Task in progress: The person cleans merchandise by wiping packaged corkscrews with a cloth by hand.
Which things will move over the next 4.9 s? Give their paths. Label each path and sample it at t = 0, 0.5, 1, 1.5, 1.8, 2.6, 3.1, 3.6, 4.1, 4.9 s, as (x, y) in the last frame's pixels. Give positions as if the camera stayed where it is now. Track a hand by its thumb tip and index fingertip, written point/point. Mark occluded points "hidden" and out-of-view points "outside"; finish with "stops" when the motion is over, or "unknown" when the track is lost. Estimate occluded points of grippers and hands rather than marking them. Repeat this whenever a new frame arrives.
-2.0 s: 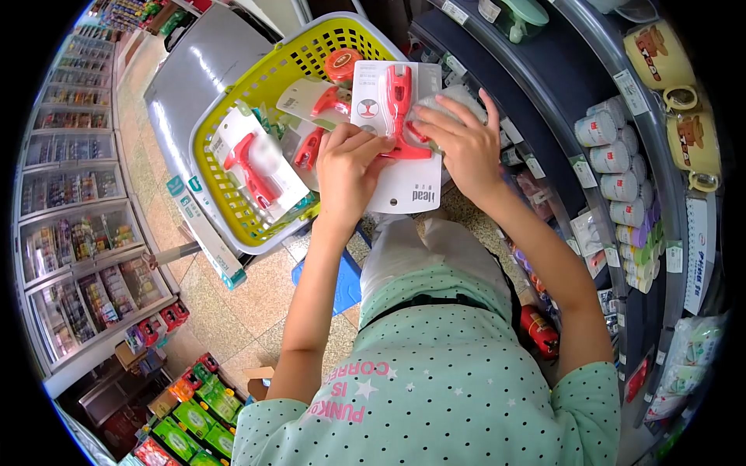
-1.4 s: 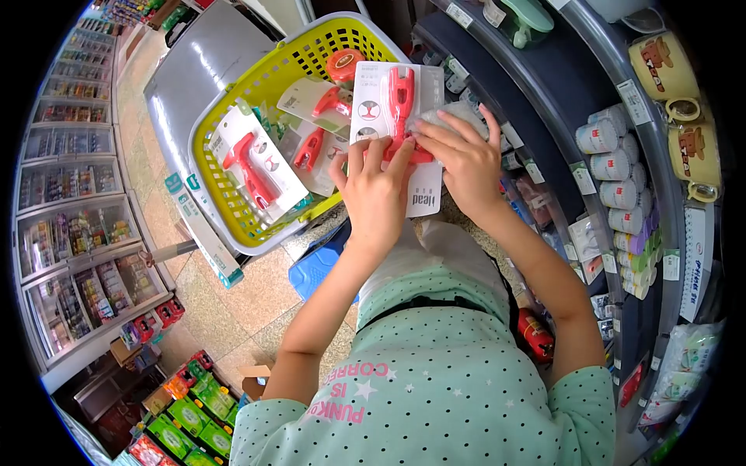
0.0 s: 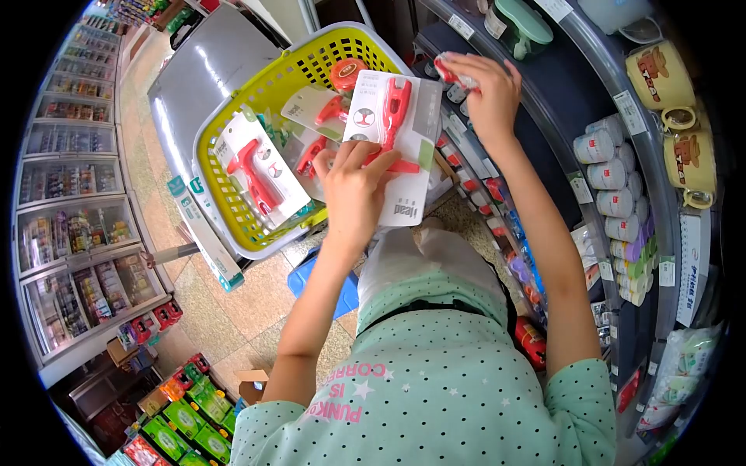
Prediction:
red tool in white blister-card package: (390, 144) (374, 151) (388, 158) (391, 154) (390, 156) (387, 158) (384, 161) (383, 159) (376, 168) (352, 130)
grey cloth with red trim: (463, 73) (461, 148) (483, 120) (469, 112) (483, 137) (501, 192) (464, 141) (496, 148) (511, 160) (537, 170)
left hand: (387, 175)/(395, 154) (387, 165)/(379, 141) (406, 164)/(403, 134) (423, 157)/(408, 132) (424, 157)/(407, 134) (419, 159)/(404, 133) (420, 159)/(404, 134) (410, 180)/(391, 136) (362, 233)/(355, 194) (299, 187)/(289, 189)
right hand: (475, 84)/(444, 64) (465, 163)/(438, 148) (489, 133)/(463, 114) (459, 127)/(438, 115) (467, 151)/(454, 139) (505, 201)/(478, 196) (468, 152)/(445, 125) (501, 159)/(480, 141) (517, 164)/(523, 129) (548, 179)/(552, 146)

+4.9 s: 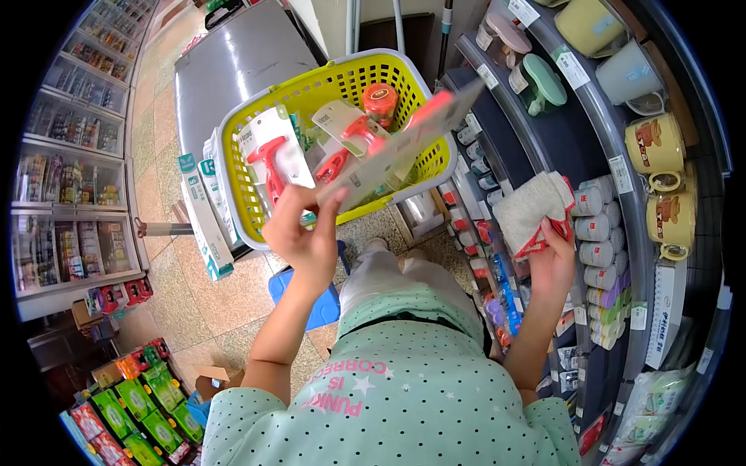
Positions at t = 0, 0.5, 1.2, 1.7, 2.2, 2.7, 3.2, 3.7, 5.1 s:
red tool in white blister-card package: (396, 149) (398, 165) (404, 187) (404, 193) (403, 191) (318, 195) (293, 194) (338, 182) (544, 422)
grey cloth with red trim: (534, 213) (527, 205) (386, 222) (415, 174) (432, 127) (406, 143) (370, 177) hidden (453, 357)
left hand: (338, 188)/(329, 187) (326, 198)/(331, 197) (353, 222)/(361, 226) (357, 221)/(363, 225) (358, 223)/(364, 223) (264, 238)/(270, 241) (239, 235)/(243, 239) (263, 207)/(271, 210) (498, 419)/(497, 419)
right hand: (542, 221)/(550, 195) (538, 213)/(550, 189) (397, 245)/(373, 235) (443, 188)/(408, 169) (452, 135)/(421, 120) (427, 149)/(396, 135) (405, 174)/(389, 159) (386, 217)/(375, 205) (504, 451)/(514, 441)

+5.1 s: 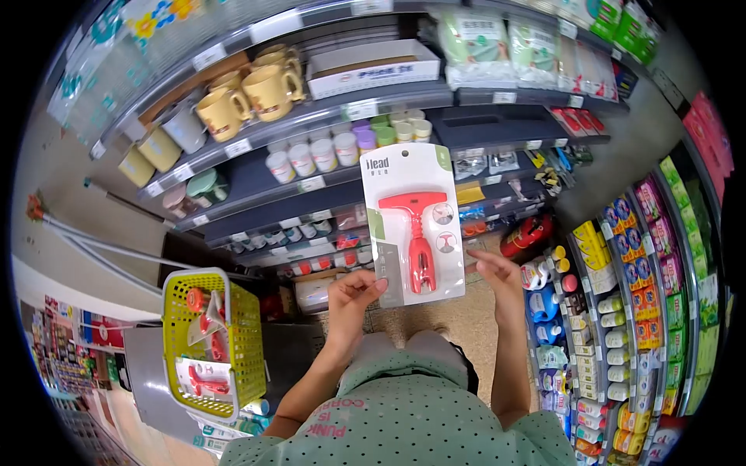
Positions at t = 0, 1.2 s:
red tool in white blister-card package: (414, 224) (592, 214)
left hand: (385, 283)/(384, 285) (555, 238)/(551, 235)
right hand: (473, 265)/(470, 250) (610, 210)/(614, 207)

